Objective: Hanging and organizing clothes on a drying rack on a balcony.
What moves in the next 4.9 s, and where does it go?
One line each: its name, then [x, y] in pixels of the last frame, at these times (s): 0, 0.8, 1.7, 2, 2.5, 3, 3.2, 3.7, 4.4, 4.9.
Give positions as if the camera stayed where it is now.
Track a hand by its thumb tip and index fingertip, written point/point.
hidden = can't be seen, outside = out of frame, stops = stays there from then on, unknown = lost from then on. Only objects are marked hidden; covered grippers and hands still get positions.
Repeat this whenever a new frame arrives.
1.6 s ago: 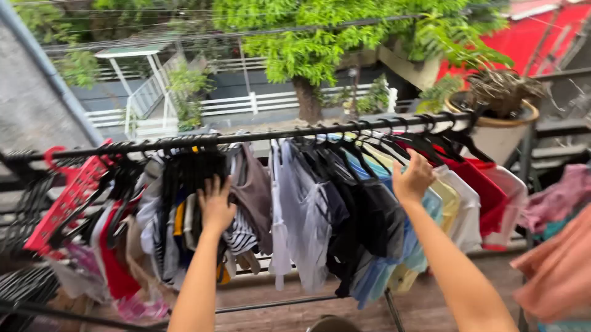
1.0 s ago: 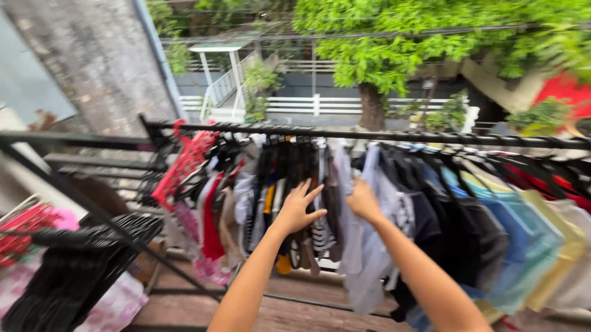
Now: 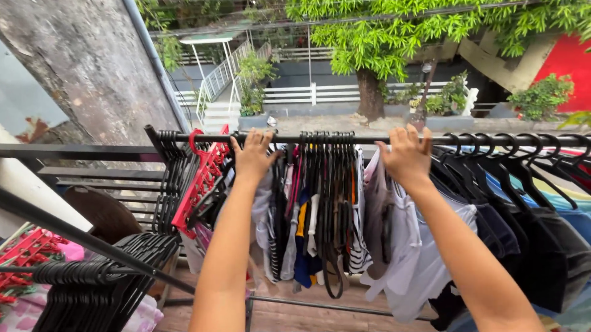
orange garment on hanger: hidden [361, 216] [364, 219] [364, 216] [365, 216] [369, 226] [371, 219] [371, 212] [379, 216] [379, 216]
pale lavender top on hanger: [416, 254] [431, 245] [431, 245] [431, 245] [431, 245] [431, 245] [431, 245] [420, 257] [430, 258] [429, 263]
left hand: [281, 153]/[270, 131] [324, 154]/[315, 130] [290, 154]/[278, 134] [289, 156]/[277, 135] [292, 163]/[277, 136] [329, 154]/[320, 133] [322, 147]/[316, 130] [323, 150]/[307, 135] stops
right hand: [384, 143]/[389, 129] [326, 159]/[334, 132] [331, 158]/[358, 131] [329, 158]/[356, 130] [338, 150]/[359, 130] [327, 154]/[329, 130] [343, 146]/[343, 126] [375, 154]/[392, 118] [384, 160]/[389, 130] [391, 158]/[405, 130]

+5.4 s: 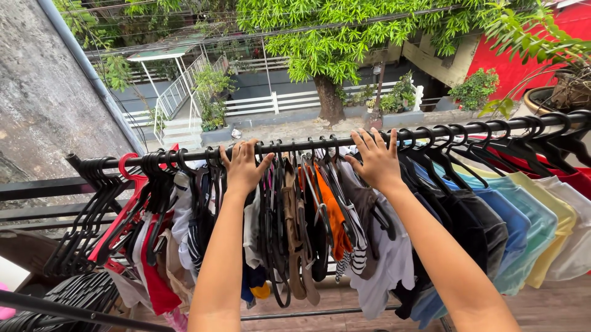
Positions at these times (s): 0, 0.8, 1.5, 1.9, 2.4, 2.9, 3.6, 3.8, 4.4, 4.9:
orange garment on hanger: [332, 214] [332, 214] [336, 215] [345, 210] [344, 211] [344, 210] [336, 204] stops
pale lavender top on hanger: [384, 254] [383, 256] [373, 260] stops
right hand: [346, 157]/[353, 131] [345, 158]/[356, 129] [314, 166]/[319, 136] [325, 167]/[328, 136] [332, 167]/[333, 137] [331, 166]/[336, 135] [277, 167]/[275, 142] [275, 169]/[270, 145] [276, 173]/[284, 141] [267, 171]/[274, 141]

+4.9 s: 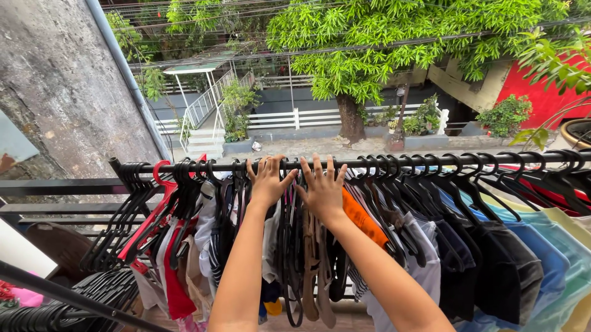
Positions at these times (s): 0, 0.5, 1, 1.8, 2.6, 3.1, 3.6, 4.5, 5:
bunch of empty black hangers: [115, 219] [115, 219] [115, 219] [115, 219] [115, 219] [115, 219] [126, 218] [116, 229] outside
orange garment on hanger: [364, 221] [364, 221] [368, 261] [381, 275] [388, 282] [381, 286] [368, 288] [369, 283] [360, 239]
tan socks on hanger: [314, 254] [314, 254] [329, 250] [342, 253] [356, 268] [353, 276] [352, 278] [350, 282] hidden
left hand: [297, 172]/[282, 157] [295, 173]/[282, 157] [294, 173]/[282, 158] [312, 174]/[303, 157] [323, 181]/[311, 149] [261, 189]/[244, 165] [146, 228]/[107, 214] [122, 263]/[104, 265] outside
right hand: [294, 186]/[302, 158] [293, 188]/[301, 162] [319, 192]/[325, 162] [328, 196]/[338, 160] [333, 182]/[338, 158] [328, 182]/[334, 165] [328, 180]/[342, 164] [330, 177]/[351, 167] [249, 203]/[260, 169]

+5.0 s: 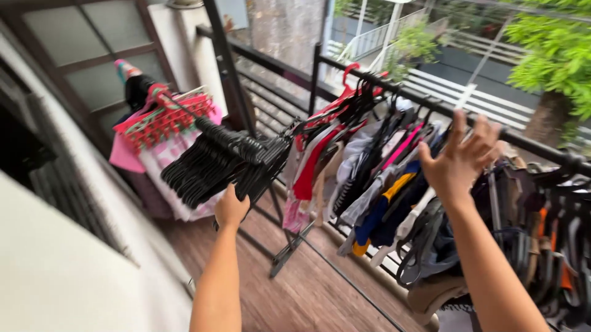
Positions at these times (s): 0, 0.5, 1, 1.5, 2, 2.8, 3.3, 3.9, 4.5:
bunch of empty black hangers: [254, 180] [233, 225] [231, 195] [254, 167] [247, 179] hidden hidden hidden hidden
red clip hanger with laundry: [331, 109] [331, 109] [331, 109] [331, 109] [331, 109] [357, 117] [336, 107] [342, 95] [342, 95]
black hanger with beige bra: [325, 180] [325, 180] [325, 180] [325, 180] [325, 180] [325, 180] [325, 180] [356, 178] [349, 177]
red and white shirt on hanger: [308, 166] [308, 166] [308, 166] [308, 166] [308, 166] [336, 168] [346, 176] [354, 169] [385, 127]
left hand: [245, 194]/[235, 189] [219, 244]/[208, 241] [223, 215]/[213, 215] [242, 179]/[232, 177] [240, 192]/[230, 182] [335, 144]/[334, 146] [312, 127]/[305, 123] [386, 131]/[375, 132] [376, 132]/[373, 134]
right hand: [422, 144]/[463, 117] [311, 159]/[318, 125] [277, 199]/[264, 175] [297, 199]/[293, 187] [300, 199]/[295, 189] [342, 168]/[343, 154] [362, 170]/[384, 151] [370, 143]/[371, 138] [397, 108]/[394, 93]

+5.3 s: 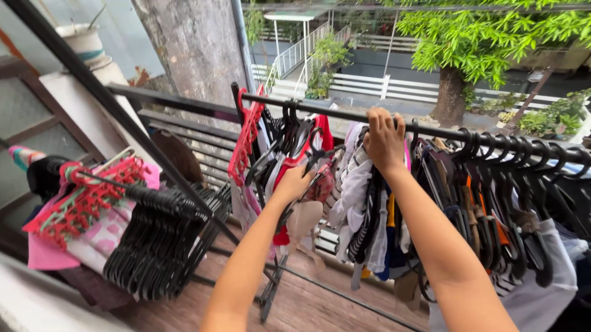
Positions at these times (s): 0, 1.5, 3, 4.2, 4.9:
black hanger with beige bra: [305, 212] [223, 285] [289, 159] hidden [280, 171]
red and white shirt on hanger: [295, 175] [314, 208] [350, 185] [349, 160] [351, 158]
black garment on hanger: hidden hidden [342, 152] [317, 167] [299, 161]
left hand: [313, 170]/[307, 175] [214, 252]/[209, 267] [278, 120]/[275, 123] [334, 111]/[342, 97] [290, 108]/[296, 101]
right hand: [369, 134]/[371, 112] [279, 162]/[256, 139] [350, 187]/[337, 178] [360, 136]/[372, 112] [363, 139]/[373, 111]

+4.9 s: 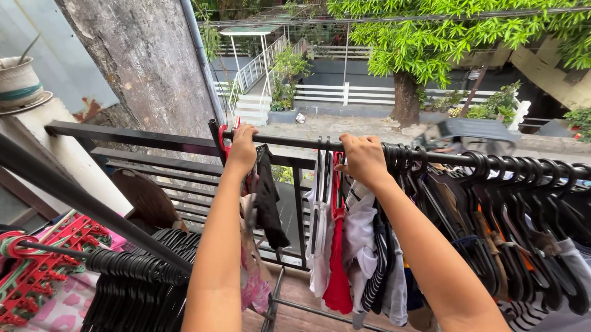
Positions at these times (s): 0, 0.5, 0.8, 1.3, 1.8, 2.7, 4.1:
red clip hanger with laundry: [227, 152] [227, 152] [227, 152] [227, 152] [227, 152] [227, 152] [264, 148]
black hanger with beige bra: [248, 212] hidden hidden hidden hidden [249, 208] [264, 200]
white top on hanger: [317, 221] [315, 218] [291, 209] [278, 223] [284, 227] [294, 235] [321, 253]
white shirt on hanger: [323, 244] [323, 244] [323, 244] [323, 244] [294, 220] [328, 251] [328, 251]
black garment on hanger: [268, 198] [268, 211] stops
left hand: [250, 139]/[256, 130] [322, 142]/[324, 134] [273, 134]/[279, 131] [302, 136]/[302, 128] [281, 139]/[290, 131] [306, 141]/[287, 134] [250, 183]/[241, 182]

